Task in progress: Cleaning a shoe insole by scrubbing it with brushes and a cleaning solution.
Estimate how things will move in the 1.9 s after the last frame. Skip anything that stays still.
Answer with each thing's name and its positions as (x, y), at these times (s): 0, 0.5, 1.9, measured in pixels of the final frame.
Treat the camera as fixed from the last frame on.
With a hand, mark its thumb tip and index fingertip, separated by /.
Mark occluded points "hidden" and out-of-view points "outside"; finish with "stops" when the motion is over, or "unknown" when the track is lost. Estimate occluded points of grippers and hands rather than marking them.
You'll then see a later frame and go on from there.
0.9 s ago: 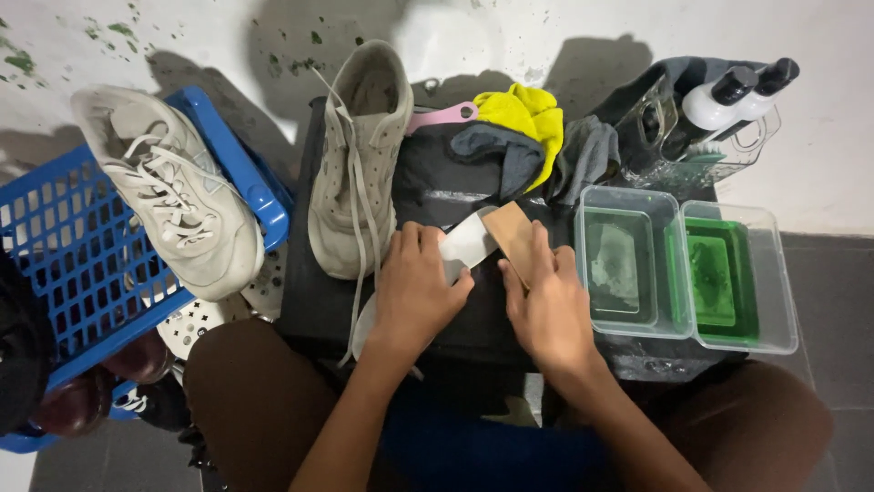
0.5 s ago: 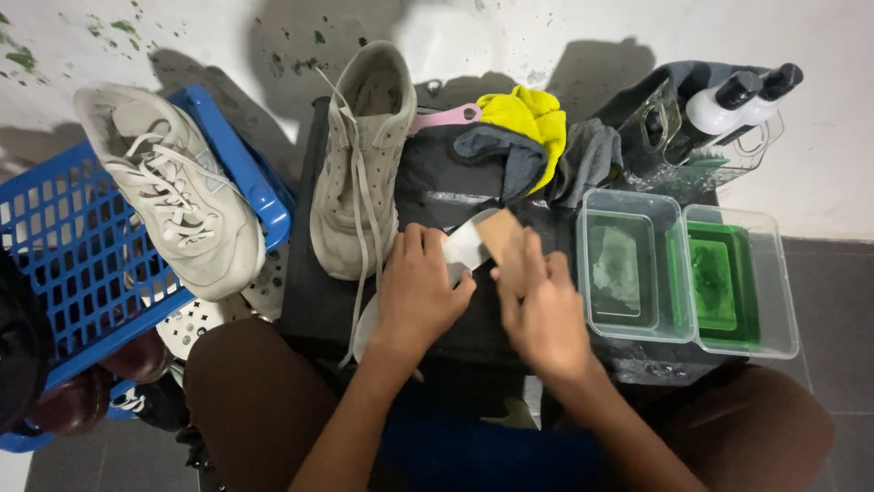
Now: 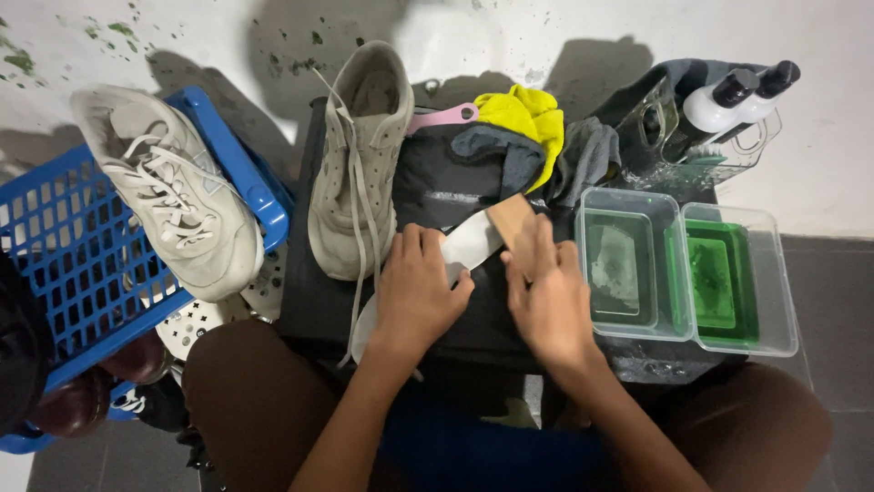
wooden scrub brush: (519, 234) (498, 246) (500, 259)
right hand: (506, 258)/(539, 219) (491, 270)/(520, 229) (488, 285)/(519, 245)

